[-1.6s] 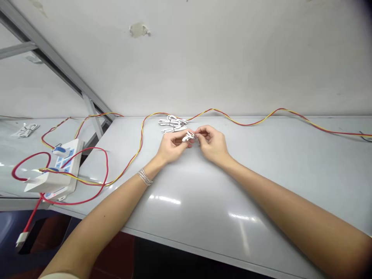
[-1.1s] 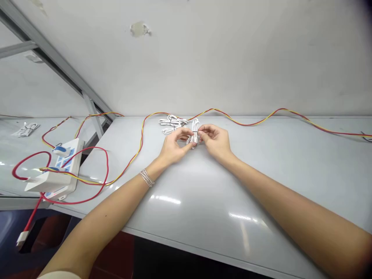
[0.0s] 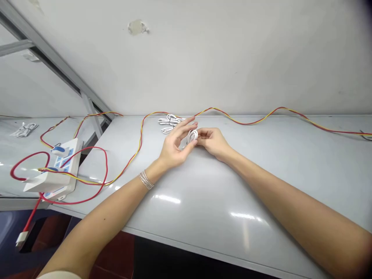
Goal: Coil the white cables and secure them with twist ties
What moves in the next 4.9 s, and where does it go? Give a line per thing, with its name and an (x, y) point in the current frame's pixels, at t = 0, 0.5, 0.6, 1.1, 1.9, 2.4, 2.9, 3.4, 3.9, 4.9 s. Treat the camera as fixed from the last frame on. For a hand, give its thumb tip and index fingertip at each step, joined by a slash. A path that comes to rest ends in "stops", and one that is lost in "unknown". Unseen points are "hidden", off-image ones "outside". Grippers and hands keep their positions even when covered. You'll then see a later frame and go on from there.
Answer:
coiled white cable: (192, 136) (189, 142) (192, 144) (192, 139) (200, 129) (208, 126) stops
coiled white cable: (167, 129) (167, 129) (167, 129) (172, 130) (178, 130) (178, 123) (186, 131) (190, 129) (189, 128) (189, 141)
black twist tie: hidden hidden hidden hidden (176, 131) (178, 125) (186, 133) (190, 129) (189, 130) hidden
left hand: (199, 144)/(199, 127) (197, 151)/(201, 151) (194, 143)/(198, 137) (194, 139)/(188, 127) (175, 136)/(176, 130) (176, 126)/(178, 125) (188, 131)/(188, 130) (189, 135)/(183, 128) (186, 130)/(184, 133) (191, 134)/(189, 136)
right hand: (191, 143)/(192, 139) (193, 138)/(195, 134) (193, 136)/(196, 132) (192, 134)/(196, 132) (211, 134)/(203, 127) (198, 138)/(197, 131) (191, 138)/(191, 135) (190, 135)/(190, 136) (189, 139)/(191, 134) (188, 135)/(192, 127)

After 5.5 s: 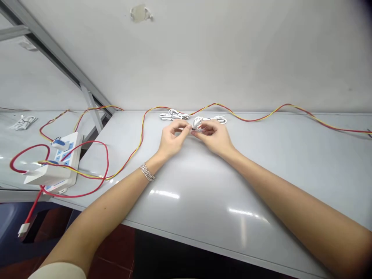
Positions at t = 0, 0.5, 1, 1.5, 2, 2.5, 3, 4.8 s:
coiled white cable: (197, 124) (194, 134) (195, 128) (196, 125) (195, 128) (192, 133) (198, 121) (199, 121)
black twist tie: hidden hidden (192, 127) (184, 119) (179, 123) (176, 127) hidden (186, 133)
left hand: (192, 126)/(192, 129) (192, 128)/(190, 131) (192, 124)/(191, 127) (183, 117)/(182, 119) (170, 112)/(169, 117) (167, 112)/(167, 116) unknown
right hand: (191, 132)/(195, 126) (191, 129)/(195, 126) (188, 139)/(191, 122) (201, 134)/(196, 132) (200, 135)/(199, 137) (196, 139)/(201, 143) (198, 130)/(198, 136) (197, 129)/(200, 136)

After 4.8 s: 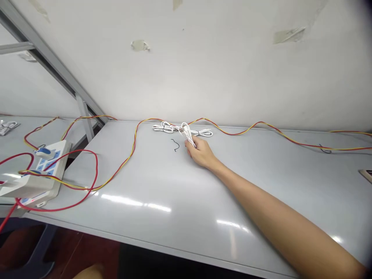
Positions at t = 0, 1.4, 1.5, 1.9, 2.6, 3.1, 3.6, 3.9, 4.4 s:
coiled white cable: (188, 134) (188, 134) (187, 134) (188, 133) (183, 139) (179, 137) (179, 141) (174, 141) (174, 141)
right hand: (186, 141)/(189, 148) (186, 141)/(189, 148) (186, 141)/(189, 148) (186, 140)/(188, 147) (179, 149)/(183, 151) (179, 148)/(178, 151) (179, 152)/(177, 153) (178, 149)/(177, 152) (179, 148)/(177, 149)

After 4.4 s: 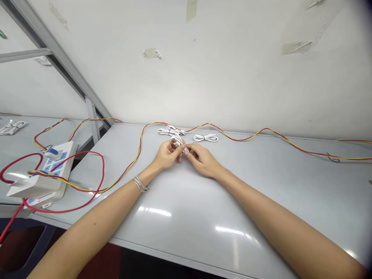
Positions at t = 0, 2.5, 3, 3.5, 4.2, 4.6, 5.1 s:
coiled white cable: (181, 145) (187, 143) (187, 143) (195, 135) (189, 140) (185, 146) (169, 144)
black twist tie: hidden (183, 150) (183, 150) (183, 150) (179, 149) (189, 166) (186, 160)
right hand: (185, 152)/(183, 153) (187, 149)/(195, 155) (187, 149)/(195, 155) (194, 141)/(195, 149) (189, 147)/(195, 153) (185, 152)/(191, 159) (186, 155)/(186, 154)

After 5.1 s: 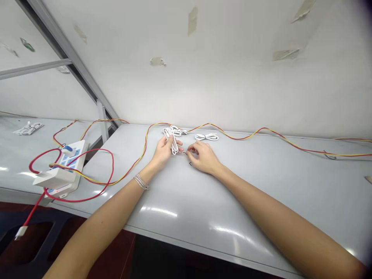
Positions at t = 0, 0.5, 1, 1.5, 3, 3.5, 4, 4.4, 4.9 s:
coiled white cable: (173, 142) (176, 141) (177, 138) (186, 145) (188, 149) (187, 159) (188, 158) (185, 158) (185, 149)
black twist tie: (188, 157) (188, 150) (192, 148) (191, 147) hidden (184, 155) (187, 154) (185, 155) (185, 152)
left hand: (176, 133)/(175, 140) (178, 138)/(182, 140) (181, 140)/(180, 146) (190, 148)/(193, 150) (189, 147)/(185, 149) (188, 153)/(179, 157) (190, 157)/(186, 157) (189, 156)/(186, 157) (187, 149)/(182, 148)
right hand: (188, 152)/(188, 152) (191, 149)/(190, 151) (194, 145)/(189, 143) (193, 146)/(190, 146) (188, 152)/(188, 151) (188, 158)/(188, 157) (187, 153)/(187, 155) (186, 154)/(186, 155) (185, 151)/(186, 150)

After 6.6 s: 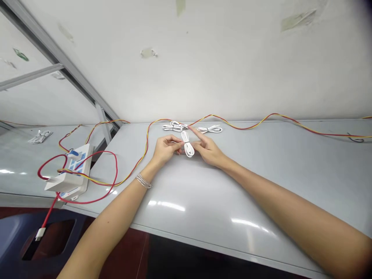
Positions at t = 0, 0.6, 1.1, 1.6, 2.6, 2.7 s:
right hand: (191, 144)/(186, 129) (187, 145)/(188, 149) (189, 138)/(199, 151) (189, 141)/(190, 146) (188, 144)/(185, 147) (188, 144)/(188, 149)

